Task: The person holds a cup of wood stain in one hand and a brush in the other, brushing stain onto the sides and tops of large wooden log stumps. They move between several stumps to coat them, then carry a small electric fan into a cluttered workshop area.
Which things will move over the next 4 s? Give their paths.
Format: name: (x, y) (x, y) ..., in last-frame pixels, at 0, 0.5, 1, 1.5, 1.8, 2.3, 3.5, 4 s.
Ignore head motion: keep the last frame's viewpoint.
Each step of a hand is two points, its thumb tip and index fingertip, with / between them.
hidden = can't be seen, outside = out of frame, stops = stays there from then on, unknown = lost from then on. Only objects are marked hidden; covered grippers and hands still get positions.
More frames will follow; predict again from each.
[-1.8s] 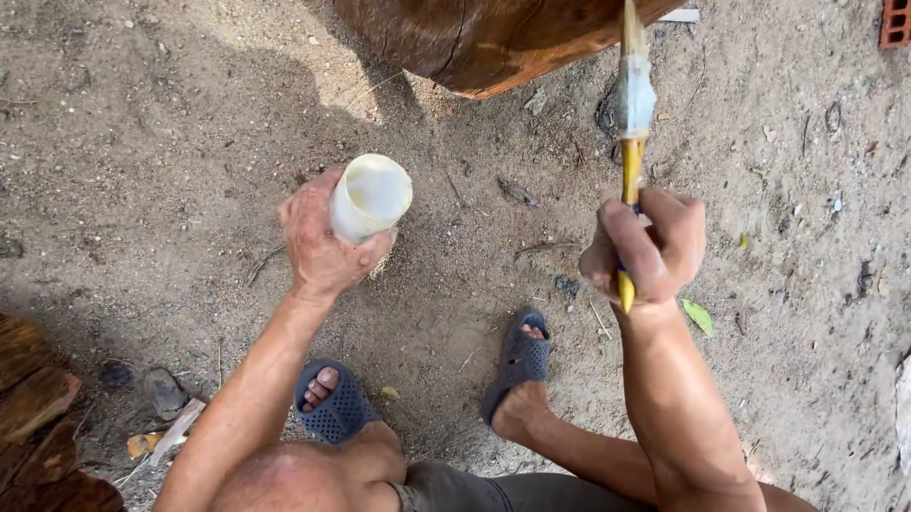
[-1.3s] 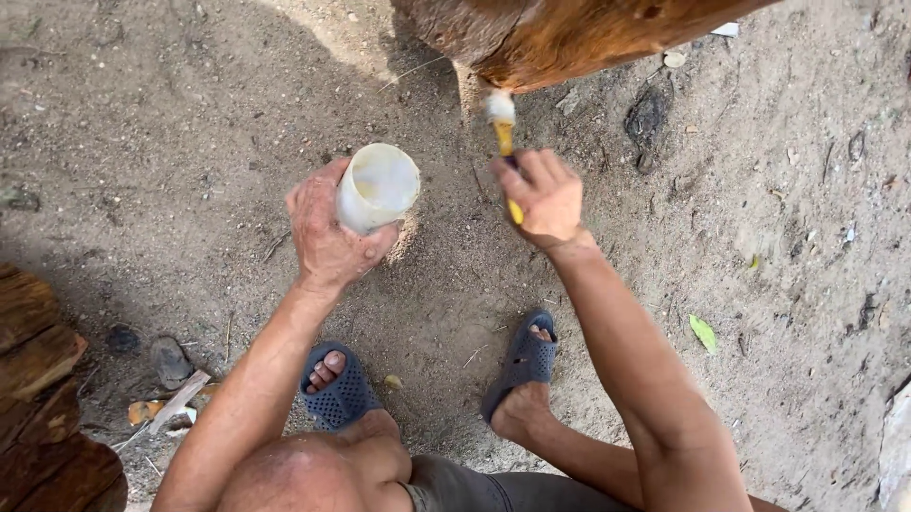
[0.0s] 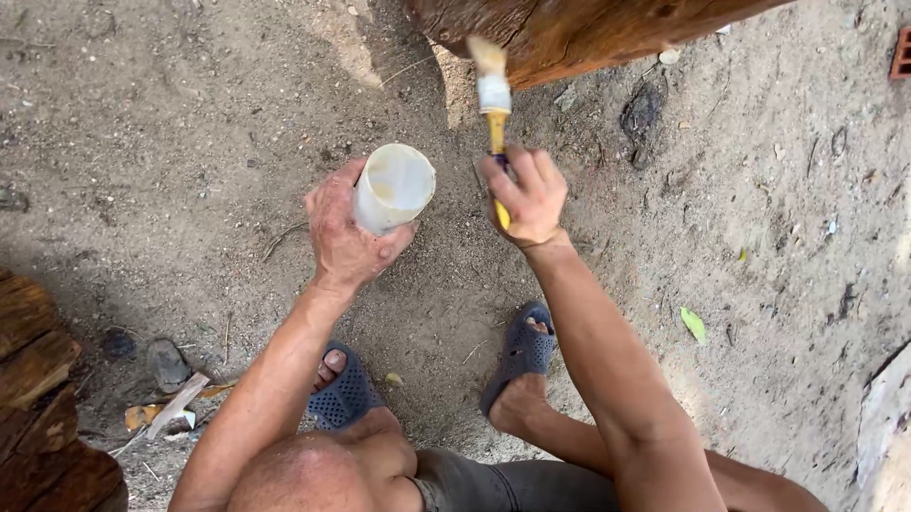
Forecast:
translucent plastic cup: (393, 188) (373, 188) (376, 190) (369, 193) (365, 188) (367, 193) (400, 179) (511, 175)
yellow-handled paintbrush: (495, 128) (632, 106) (651, 128) (588, 130) (517, 109) (890, 190) (583, 265) (554, 217)
left hand: (407, 225)/(364, 162) (388, 226)/(341, 166) (393, 230)/(346, 167) (390, 230)/(340, 169) (390, 225)/(339, 164) (392, 232)/(343, 169) (408, 186)/(383, 139) (503, 204)/(492, 128)
right hand: (495, 172)/(487, 163) (584, 166)/(583, 159) (579, 178)/(581, 168) (531, 193)/(541, 182) (475, 163)/(481, 151) (867, 291)/(811, 242) (632, 283)/(594, 277) (572, 230)/(553, 233)

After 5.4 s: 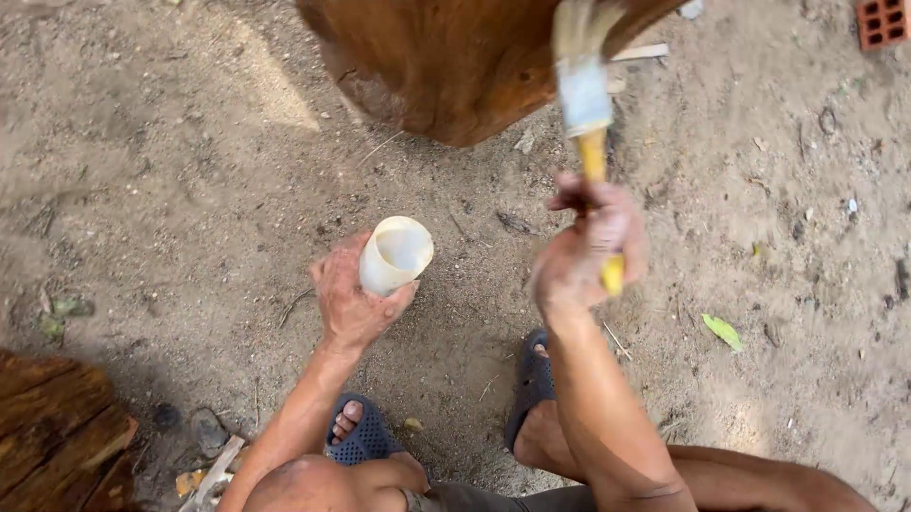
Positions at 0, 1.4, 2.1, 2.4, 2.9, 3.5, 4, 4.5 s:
translucent plastic cup: (396, 255) (289, 254) (250, 263) (262, 256) (234, 258) (310, 247) (359, 213) (313, 199)
yellow-handled paintbrush: (592, 149) (394, 182) (370, 139) (353, 155) (335, 123) (324, 285) (346, 241) (402, 173)
left hand: (412, 287)/(372, 234) (317, 282)/(249, 248) (294, 283)/(215, 258) (301, 281)/(219, 254) (282, 276)/(206, 254) (336, 260)/(276, 227) (367, 236)/(321, 187) (334, 230)/(275, 187)
right hand: (616, 220)/(596, 186) (399, 204)/(395, 200) (374, 176)/(364, 169) (366, 189)/(353, 175) (346, 169)/(334, 157) (358, 308)/(341, 295) (357, 251)/(346, 239) (435, 198)/(415, 196)

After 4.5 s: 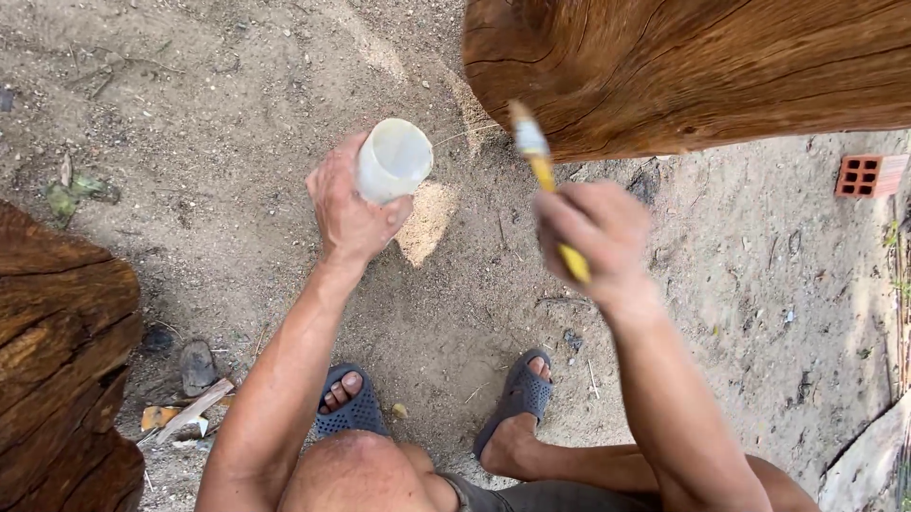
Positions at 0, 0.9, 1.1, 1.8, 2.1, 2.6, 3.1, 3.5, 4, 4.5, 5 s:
translucent plastic cup: (393, 161) (361, 180) (382, 187) (378, 191) (381, 194) (376, 199) (388, 205) (380, 205) (383, 204) (368, 208) (374, 214)
yellow-handled paintbrush: (541, 171) (661, 153) (542, 186) (589, 172) (602, 139) (521, 179) (543, 64) (531, 145) (536, 185) (609, 196) (557, 225)
left hand: (399, 196)/(362, 135) (382, 209)/(337, 160) (390, 224)/(350, 165) (391, 227)/(352, 169) (394, 228)/(354, 173) (390, 235)/(349, 178) (399, 239)/(356, 182) (394, 241)/(350, 184) (395, 240)/(353, 184) (389, 238)/(348, 187) (398, 236)/(357, 192)
right hand: (558, 203)/(551, 196) (623, 189)/(618, 177) (536, 224)/(530, 206) (570, 221)/(571, 195) (595, 172)/(586, 161) (517, 219)/(515, 201) (561, 49)/(552, 35) (540, 183)/(523, 163) (537, 208)/(528, 205) (578, 229)/(579, 220) (554, 248)/(555, 242)

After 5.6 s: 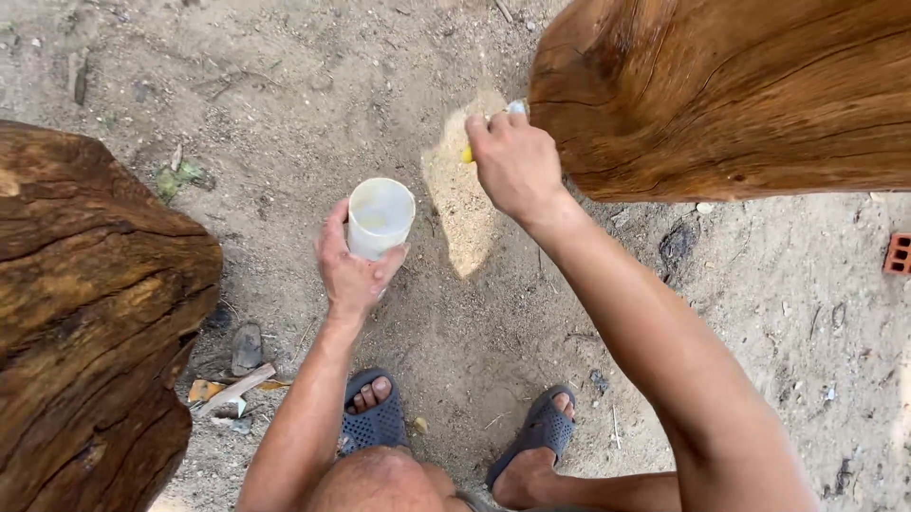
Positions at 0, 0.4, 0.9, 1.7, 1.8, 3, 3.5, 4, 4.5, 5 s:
translucent plastic cup: (380, 218) (366, 233) (383, 231) (417, 236) (420, 229) (601, 114) outside hidden hidden hidden
yellow-handled paintbrush: (498, 125) (579, 15) (574, 78) outside outside outside (815, 343) outside outside outside
left hand: (399, 250)/(351, 203) (384, 260)/(334, 213) (403, 259)/(353, 212) (433, 265)/(393, 213) (437, 262)/(393, 205) (611, 169)/(596, 65) outside unknown
right hand: (487, 144)/(481, 122) outside (565, 69)/(561, 74) outside outside outside (823, 331)/(825, 338) outside outside outside

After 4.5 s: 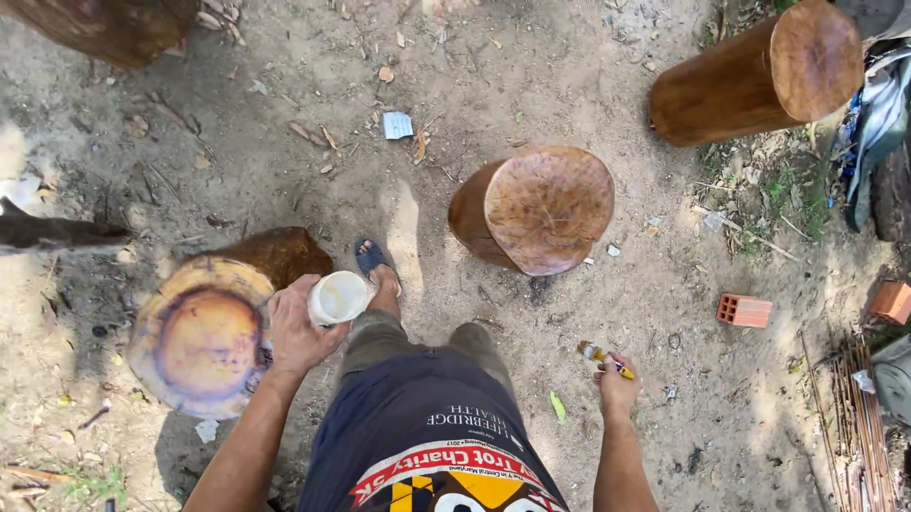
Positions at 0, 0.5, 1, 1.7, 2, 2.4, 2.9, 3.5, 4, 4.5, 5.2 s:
translucent plastic cup: (339, 299) (256, 295) (150, 464) (292, 11) outside outside outside outside outside outside outside
yellow-handled paintbrush: (606, 360) (658, 237) outside outside outside outside outside outside outside outside outside
left hand: (347, 318)/(316, 279) (279, 307)/(220, 291) (175, 432)/(133, 493) (313, 40)/outside outside outside outside outside outside outside outside
right hand: (608, 356)/(608, 353) (650, 229)/(654, 226) outside outside outside outside outside outside outside outside outside

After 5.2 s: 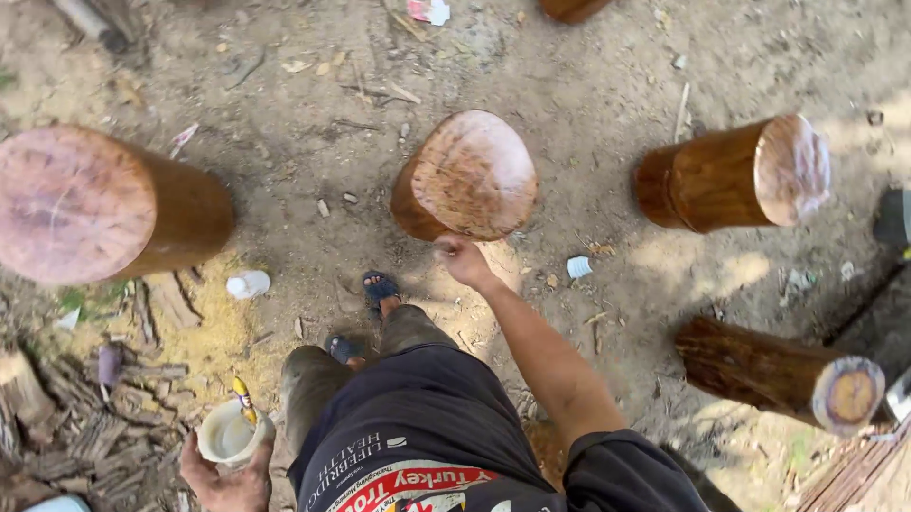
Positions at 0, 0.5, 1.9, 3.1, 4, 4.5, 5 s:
translucent plastic cup: (232, 432) (282, 284) (626, 276) (637, 203) (775, 32) outside outside
yellow-handled paintbrush: (245, 402) (310, 272) (638, 284) (652, 204) (778, 36) outside outside
blue-and-white paper scrap: (578, 266) (578, 266) (578, 266) (604, 217) (661, 131) outside outside
left hand: (265, 431)/(189, 436) (300, 308)/(258, 265) (622, 293)/(626, 253) (645, 213)/(617, 186) (779, 50)/(771, 18) outside outside
right hand: (436, 255)/(435, 246) (533, 459)/(539, 463) (579, 420)/(579, 419) (619, 209)/(618, 202) (679, 124)/(675, 123) (730, 138)/(709, 139) unknown

